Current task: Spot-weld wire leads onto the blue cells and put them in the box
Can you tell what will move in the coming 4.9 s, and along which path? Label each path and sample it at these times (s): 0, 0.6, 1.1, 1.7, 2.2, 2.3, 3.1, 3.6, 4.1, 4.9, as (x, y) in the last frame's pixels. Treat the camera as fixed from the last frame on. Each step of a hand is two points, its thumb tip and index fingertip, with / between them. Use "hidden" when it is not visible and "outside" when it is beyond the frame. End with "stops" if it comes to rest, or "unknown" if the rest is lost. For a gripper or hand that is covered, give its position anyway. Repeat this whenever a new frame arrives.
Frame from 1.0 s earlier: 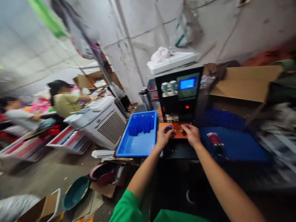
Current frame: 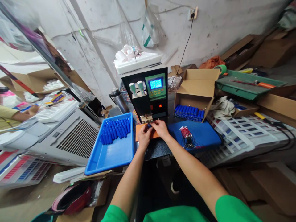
red and black wire lead: (152, 123) (151, 124) (150, 124) (152, 126) (154, 128) (154, 128) (154, 129) (156, 127) (155, 126) (153, 125)
left hand: (152, 127)/(152, 125) (152, 127)/(151, 124) (152, 128)/(151, 124) (153, 128)/(152, 126) (147, 135)/(148, 133) (149, 135)/(150, 134) (150, 133)/(151, 133) (154, 135)/(153, 127) (152, 127)/(152, 129) (151, 129)/(152, 129)
right hand: (151, 123)/(151, 125) (150, 123)/(150, 124) (150, 123)/(151, 125) (153, 126)/(155, 129) (154, 126)/(157, 129) (154, 125)/(157, 129) (154, 127)/(155, 129) (156, 123)/(158, 127) (156, 123)/(157, 127) (153, 122)/(155, 126)

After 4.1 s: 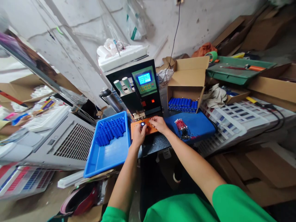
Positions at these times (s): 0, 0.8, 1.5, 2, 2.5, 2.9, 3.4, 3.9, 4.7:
blue cylindrical battery cell: (142, 126) (143, 125) (143, 124) (143, 124) (144, 124) (143, 125) (149, 125) (188, 104) (191, 102)
left hand: (146, 124)/(146, 126) (146, 126)/(146, 126) (145, 125)/(145, 124) (145, 126)/(145, 125) (145, 125)/(145, 125) (145, 125)/(146, 125) (148, 128)/(151, 124) (150, 124)/(150, 122) (151, 124)/(151, 122)
right hand: (149, 120)/(151, 123) (146, 119)/(148, 123) (144, 120)/(145, 123) (143, 120)/(145, 123) (144, 120)/(145, 123) (144, 120)/(146, 123) (148, 127)/(148, 124) (184, 103)/(184, 99) (191, 102)/(190, 99)

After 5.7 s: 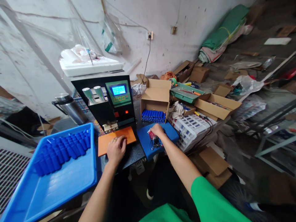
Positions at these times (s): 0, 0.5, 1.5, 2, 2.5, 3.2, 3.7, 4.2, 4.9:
blue cylindrical battery cell: hidden hidden hidden hidden hidden (81, 157) (82, 160) (113, 141) (116, 139)
red and black wire lead: (151, 131) (153, 127) hidden hidden (134, 150) (136, 167) (138, 160) (139, 148) (120, 136)

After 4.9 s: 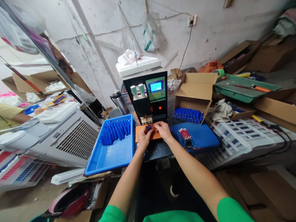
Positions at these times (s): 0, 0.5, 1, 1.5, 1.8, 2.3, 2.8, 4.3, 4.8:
left hand: (153, 130)/(152, 127) (152, 129)/(152, 126) (151, 129)/(152, 126) (152, 129)/(152, 126) (152, 129)/(152, 127) (146, 134)/(147, 132) (149, 136)/(150, 135) (151, 129)/(151, 128) (151, 130)/(151, 128)
right hand: (153, 123)/(154, 126) (150, 124)/(151, 126) (150, 124)/(150, 126) (150, 124)/(151, 126) (152, 127)/(154, 129) (153, 127)/(157, 132) (153, 128)/(156, 132) (156, 125)/(157, 128) (152, 123)/(154, 127)

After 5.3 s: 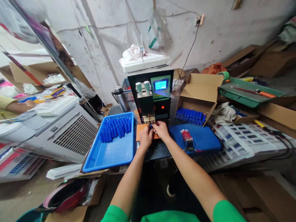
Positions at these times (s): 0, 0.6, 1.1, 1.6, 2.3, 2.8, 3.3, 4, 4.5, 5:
blue cylindrical battery cell: (150, 128) (150, 128) (150, 127) (154, 129) (204, 116) (202, 114) (203, 115) hidden hidden hidden
red and black wire lead: hidden hidden hidden hidden hidden hidden hidden (186, 129) (196, 123) (185, 124)
left hand: (152, 129)/(152, 126) (152, 129)/(152, 126) (153, 128)/(153, 128) (154, 130)/(154, 129) (158, 130)/(157, 128) (158, 130)/(157, 127) (158, 131)/(158, 129) (158, 131)/(158, 129) (158, 130)/(158, 129) (169, 134)/(168, 132)
right hand: (151, 123)/(153, 126) (152, 123)/(153, 126) (152, 123)/(154, 128) (154, 128)/(154, 133) (203, 115)/(204, 111) (201, 116)/(202, 112) (202, 118)/(204, 112) (187, 126)/(187, 128) (195, 117)/(196, 120) (187, 116)/(187, 119)

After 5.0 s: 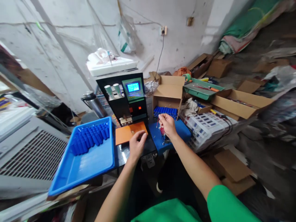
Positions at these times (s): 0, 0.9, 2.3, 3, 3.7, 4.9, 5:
red and black wire lead: (158, 122) (134, 145) (136, 134) (133, 127) (132, 127) (133, 130) (134, 130)
left hand: (146, 134)/(145, 132) (122, 147)/(123, 144) (132, 132)/(131, 130) stops
right hand: (159, 115)/(160, 118) (137, 141)/(138, 142) (137, 133)/(138, 136) (132, 126)/(132, 129) (131, 127)/(131, 128) (134, 130)/(135, 133) (134, 130)/(136, 133)

